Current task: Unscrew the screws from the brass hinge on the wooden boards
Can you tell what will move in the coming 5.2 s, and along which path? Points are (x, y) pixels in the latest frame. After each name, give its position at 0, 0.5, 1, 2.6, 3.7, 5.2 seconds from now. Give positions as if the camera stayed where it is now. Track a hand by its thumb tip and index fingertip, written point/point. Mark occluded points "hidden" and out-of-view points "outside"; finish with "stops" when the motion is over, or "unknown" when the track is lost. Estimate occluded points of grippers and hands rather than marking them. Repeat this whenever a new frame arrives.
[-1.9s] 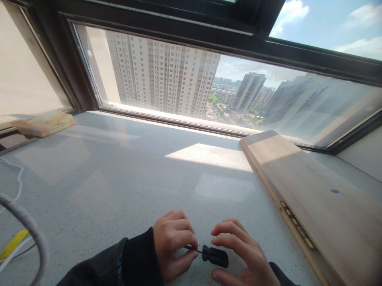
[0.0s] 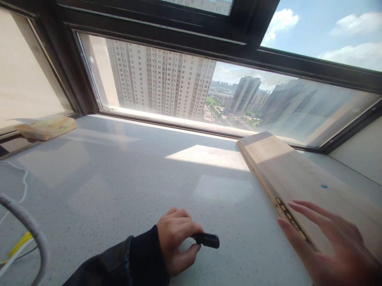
short black-handled screwdriver: (203, 239) (198, 232) (185, 198) (191, 209) (198, 185) (216, 190)
wooden boards joined by a brass hinge: (304, 197) (285, 203) (267, 210) hidden (198, 205) (198, 205)
left hand: (194, 245)/(202, 238) (191, 238)/(200, 232) (180, 204)/(184, 197) (187, 216)/(190, 210) (194, 192)/(196, 183) (180, 183)/(171, 194)

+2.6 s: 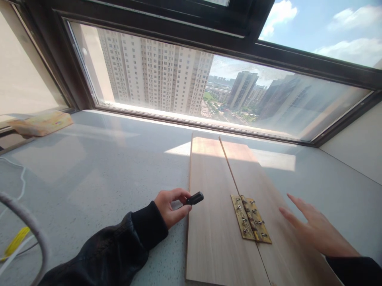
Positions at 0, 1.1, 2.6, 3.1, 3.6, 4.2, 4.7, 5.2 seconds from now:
short black-handled screwdriver: (193, 199) (200, 177) (217, 180) (212, 180) (213, 177) (217, 174) (220, 173) (216, 176)
left hand: (189, 206)/(192, 200) (195, 183)/(197, 175) (182, 175)/(173, 186) (182, 176)/(173, 186) (182, 176)/(174, 187) (182, 176)/(174, 186) (164, 162)/(151, 173) (163, 163)/(150, 173)

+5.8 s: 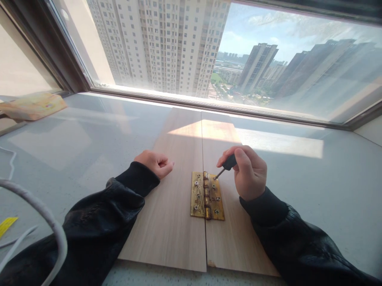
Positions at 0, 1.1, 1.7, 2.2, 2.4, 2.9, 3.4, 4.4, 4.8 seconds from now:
short black-handled screwdriver: (227, 164) (228, 165) (233, 170) (228, 166) (228, 171) stops
left hand: (173, 163)/(157, 168) (188, 169)/(167, 179) (194, 182)/(171, 187) stops
right hand: (237, 150)/(227, 156) (232, 155)/(226, 154) (241, 159)/(241, 172) (237, 155)/(224, 160) (236, 154)/(236, 171) (237, 153)/(236, 160) (240, 153)/(227, 166) (227, 162)/(236, 166) (237, 166)/(231, 168)

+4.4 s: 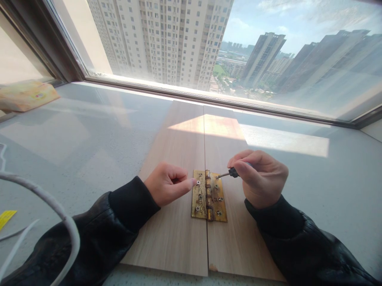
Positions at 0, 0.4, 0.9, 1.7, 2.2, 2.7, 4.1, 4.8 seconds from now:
short black-handled screwdriver: (233, 172) (236, 172) (231, 169) (229, 170) (235, 165) (241, 164) (230, 164) (232, 167)
right hand: (232, 163)/(241, 167) (243, 168)/(236, 169) (231, 160)/(239, 162) (227, 161)/(235, 176) (223, 163)/(249, 180) (231, 158)/(239, 160) (239, 158)/(226, 152) (245, 155)/(229, 154)

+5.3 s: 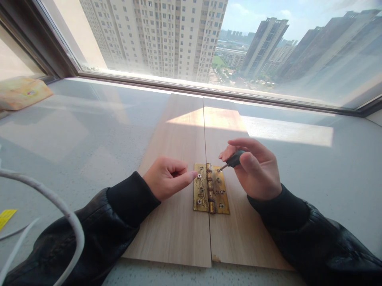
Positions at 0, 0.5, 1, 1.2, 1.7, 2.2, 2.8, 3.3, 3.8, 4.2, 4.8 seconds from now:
short black-handled screwdriver: (233, 160) (236, 160) (236, 159) (236, 159) (237, 157) (238, 157) (238, 158) (240, 156) (236, 156) stops
right hand: (243, 153)/(231, 145) (252, 151)/(227, 158) (255, 146)/(230, 156) (253, 150)/(228, 158) (251, 146)/(232, 148) (246, 151)/(240, 144) (254, 149)/(232, 153) (262, 141)/(237, 159) (248, 150)/(245, 147) (255, 143)/(235, 150) (249, 149)/(237, 142)

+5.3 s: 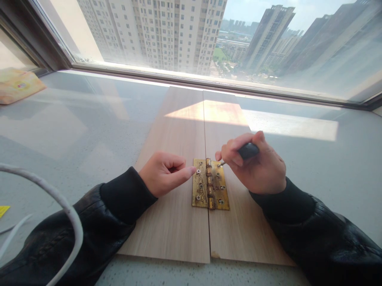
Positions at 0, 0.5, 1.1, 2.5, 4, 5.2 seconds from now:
short black-handled screwdriver: (242, 153) (239, 148) (240, 150) (241, 151) (248, 153) (231, 166)
right hand: (264, 130)/(236, 146) (254, 138)/(242, 137) (259, 142)/(244, 139) (259, 141)/(240, 139) (286, 140)/(244, 153) (220, 163)/(230, 170)

